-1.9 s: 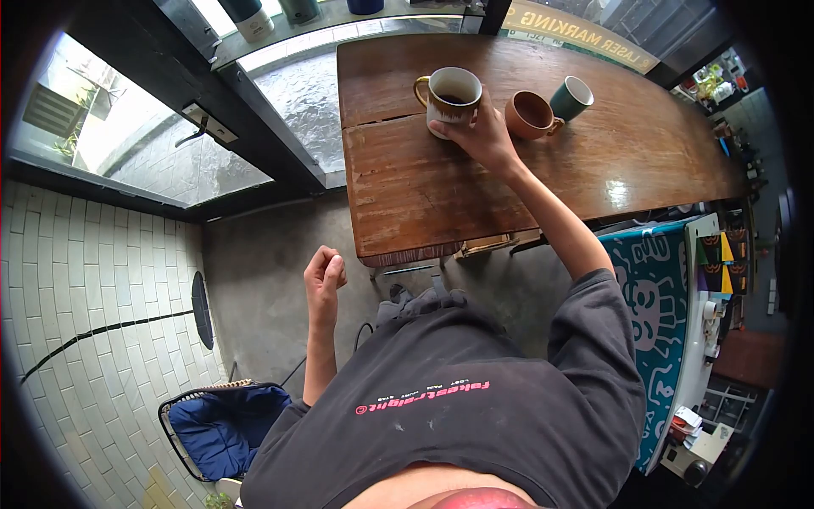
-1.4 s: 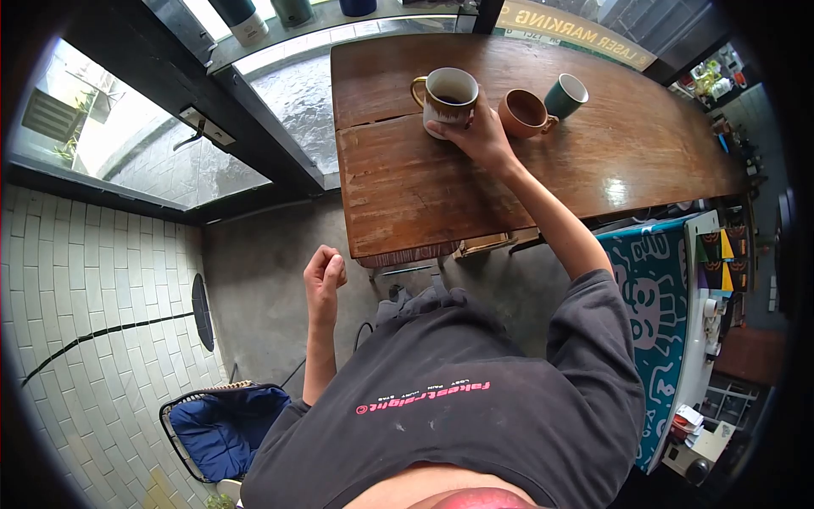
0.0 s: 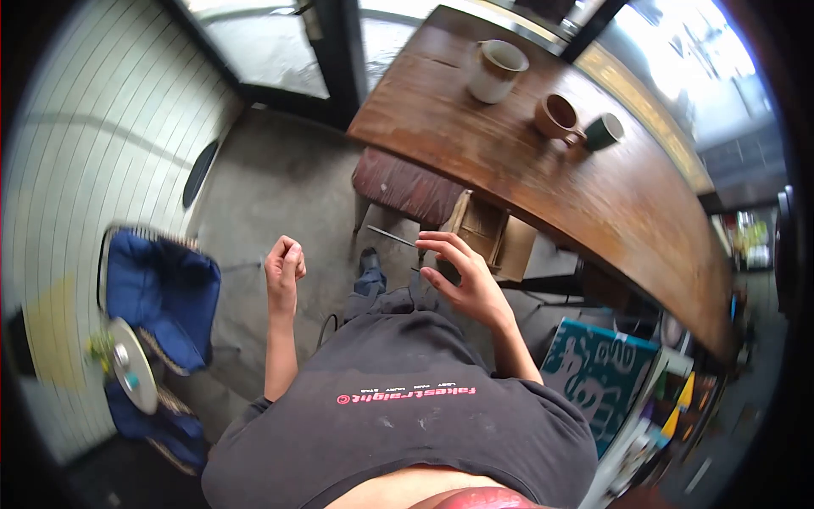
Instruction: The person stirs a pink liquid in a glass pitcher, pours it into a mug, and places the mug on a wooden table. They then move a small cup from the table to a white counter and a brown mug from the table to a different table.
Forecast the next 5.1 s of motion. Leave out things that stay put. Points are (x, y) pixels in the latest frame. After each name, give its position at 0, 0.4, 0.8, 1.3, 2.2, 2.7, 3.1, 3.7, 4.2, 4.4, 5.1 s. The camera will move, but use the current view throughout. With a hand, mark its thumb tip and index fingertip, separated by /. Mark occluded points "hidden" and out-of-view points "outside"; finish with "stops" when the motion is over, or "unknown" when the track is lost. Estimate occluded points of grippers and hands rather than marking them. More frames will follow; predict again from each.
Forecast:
small teal cup: (131, 380) (131, 380) (131, 380) (131, 380) (131, 380) (131, 380) (131, 380) (131, 382) (132, 385) (134, 395) (193, 420)
left hand: (297, 242)/(295, 256) (280, 372)/(285, 383) (255, 451)/(263, 456) (238, 494)/(245, 496) (199, 480)/(202, 482) (158, 447)/(160, 450) (162, 444)/(164, 447) (165, 446)/(166, 449) (165, 449)/(167, 453) (157, 444)/(160, 448) (153, 412)/(156, 418)
right hand: (423, 272)/(420, 246) (355, 366)/(335, 348) (280, 445)/(263, 438) (221, 493)/(211, 490) (160, 445)/(157, 445) (137, 391)/(129, 380) (138, 385)/(128, 370) (135, 386)/(128, 378) (137, 389)/(127, 378) (138, 401)/(129, 387) (191, 422)/(189, 407)

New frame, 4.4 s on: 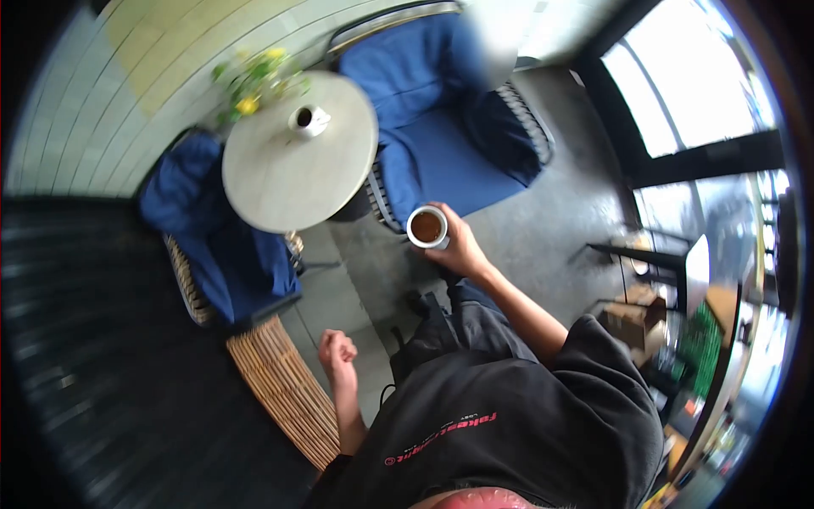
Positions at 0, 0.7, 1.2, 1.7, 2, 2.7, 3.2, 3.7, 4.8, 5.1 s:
small teal cup: (427, 228) (650, 364) (681, 397) (693, 370) (692, 339) (648, 286) hidden hidden (646, 299) (677, 313)
left hand: (337, 330)/(338, 340) (568, 320)/(559, 330) (668, 352)/(661, 358) (684, 333)/(680, 337) (686, 312)/(683, 315) (650, 323)/(648, 328) (640, 323)/(639, 327) (639, 323)/(638, 327) (653, 316)/(652, 320) (684, 306)/(681, 308)
right hand: (419, 243)/(427, 204) (642, 366)/(661, 351) (676, 398)/(690, 388) (690, 369)/(700, 363) (689, 337)/(697, 333) (645, 283)/(651, 282) (642, 263)/(647, 262) (646, 260)/(647, 262) (652, 295)/(646, 298) (683, 314)/(677, 310)

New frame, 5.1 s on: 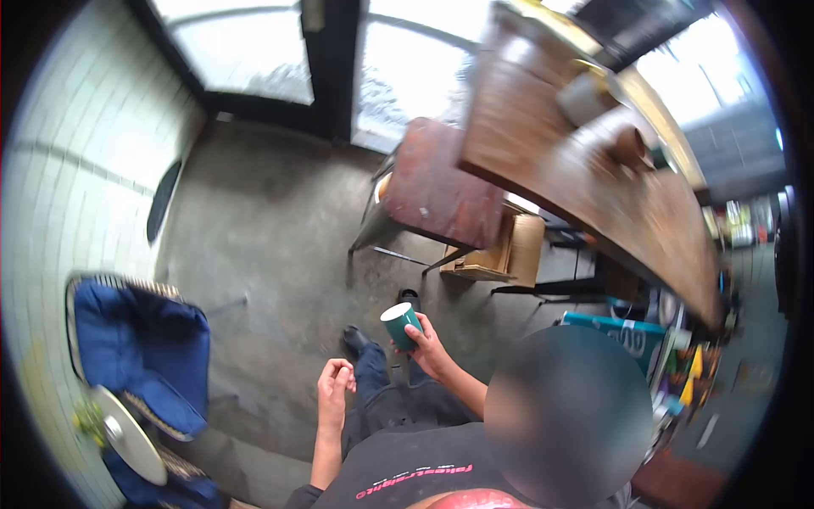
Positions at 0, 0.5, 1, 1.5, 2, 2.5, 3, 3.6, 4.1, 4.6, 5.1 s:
small teal cup: (402, 326) (545, 406) (593, 486) (618, 478) (656, 470) (678, 456) (667, 432) stops
left hand: (347, 365)/(350, 366) (486, 383)/(483, 384) (595, 468)/(589, 468) (625, 442)/(620, 443) (658, 423)/(654, 424) stops
right hand: (409, 323)/(406, 313) (556, 419)/(542, 386) (590, 493)/(595, 476) (618, 480)/(618, 473) (655, 469)/(654, 470) (676, 454)/(676, 456) (665, 429)/(669, 430) (661, 426)/(665, 426) (659, 426)/(664, 426) (659, 426)/(665, 425) (681, 447)/(681, 446)

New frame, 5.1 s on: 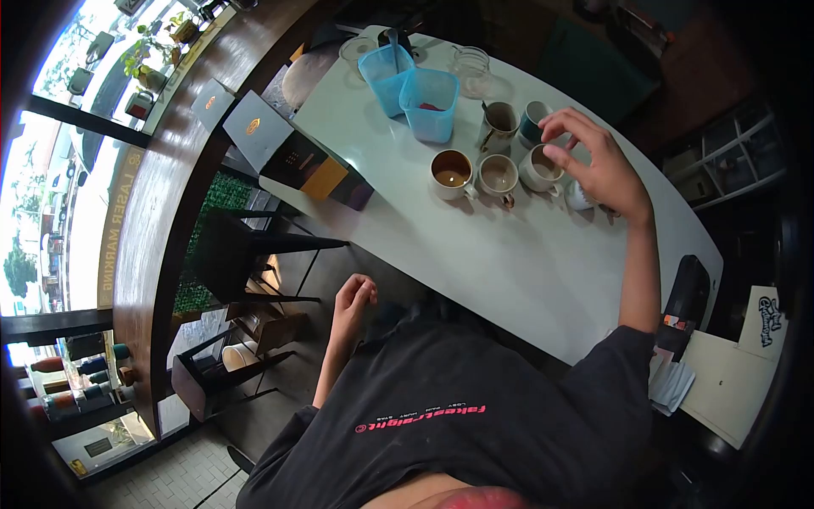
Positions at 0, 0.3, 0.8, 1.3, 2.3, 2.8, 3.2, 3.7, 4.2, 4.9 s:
left hand: (369, 279)/(373, 285) (352, 295)/(358, 301) (316, 402)/(330, 408) (361, 502)/(372, 502) outside outside (230, 503)/(235, 505) (206, 485)/(210, 487) (185, 459)/(189, 461) (178, 448)/(182, 450)
right hand: (546, 147)/(550, 138) (455, 265)/(462, 255) (340, 420)/(342, 411) (364, 503)/(362, 499) outside (238, 506)/(246, 506) (203, 490)/(209, 491) (155, 448)/(154, 445) (123, 374)/(123, 366) (123, 376)/(129, 376)

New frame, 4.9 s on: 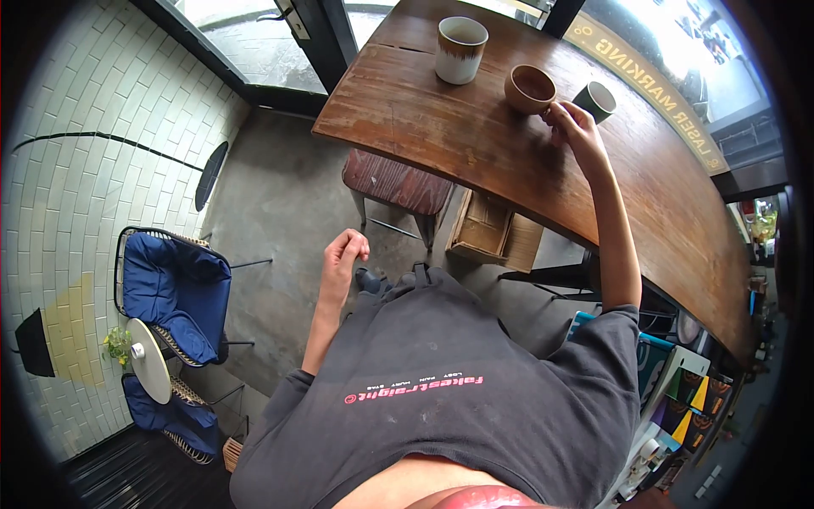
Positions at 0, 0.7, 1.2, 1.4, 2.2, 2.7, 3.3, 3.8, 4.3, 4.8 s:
round brown mug: (529, 90) (486, 126) (377, 213) (350, 235) (369, 250) (385, 216) hidden hidden hidden hidden
left hand: (358, 234)/(360, 249) (403, 223)/(378, 167) (407, 261)/(343, 176) (378, 265)/(325, 205) (317, 325)/(296, 307) (337, 332)/(329, 325) (333, 329)/(330, 323) (328, 324)/(328, 323) (327, 325)/(331, 327) (323, 328)/(327, 329)
right hand: (555, 101)/(544, 111) (522, 140)/(511, 148) (413, 219)/(417, 217) (380, 238)/(383, 234) (380, 250)/(381, 254) (392, 220)/(392, 225) unknown

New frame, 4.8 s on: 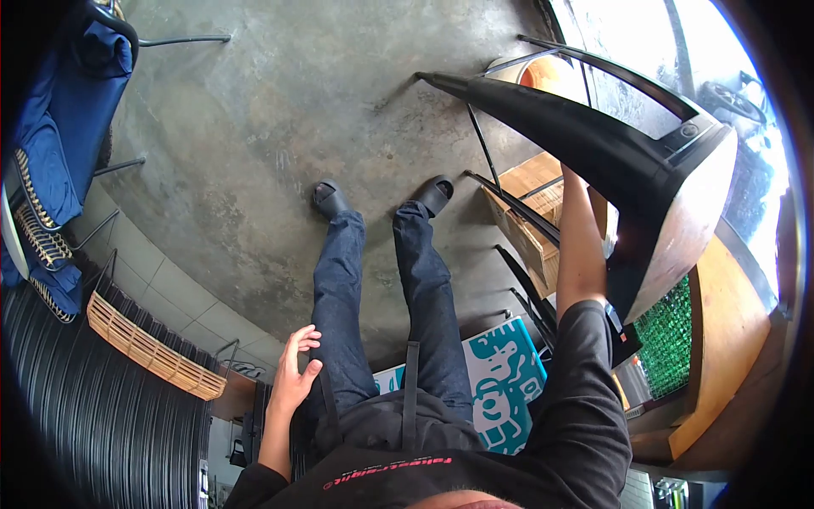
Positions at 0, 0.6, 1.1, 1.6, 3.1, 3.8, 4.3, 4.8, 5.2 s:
round brown mug: hidden (489, 289) outside outside outside outside (364, 424) (364, 359) (376, 336)
dark green cup: (720, 423) (720, 423) (720, 423) (720, 423) outside (583, 350) (542, 172) (549, 133) (552, 109)
left hand: (324, 359)/(313, 325) (326, 451)/(305, 405) outside outside outside outside (412, 434)/(325, 402) (414, 376)/(315, 326) (426, 354)/(327, 296)

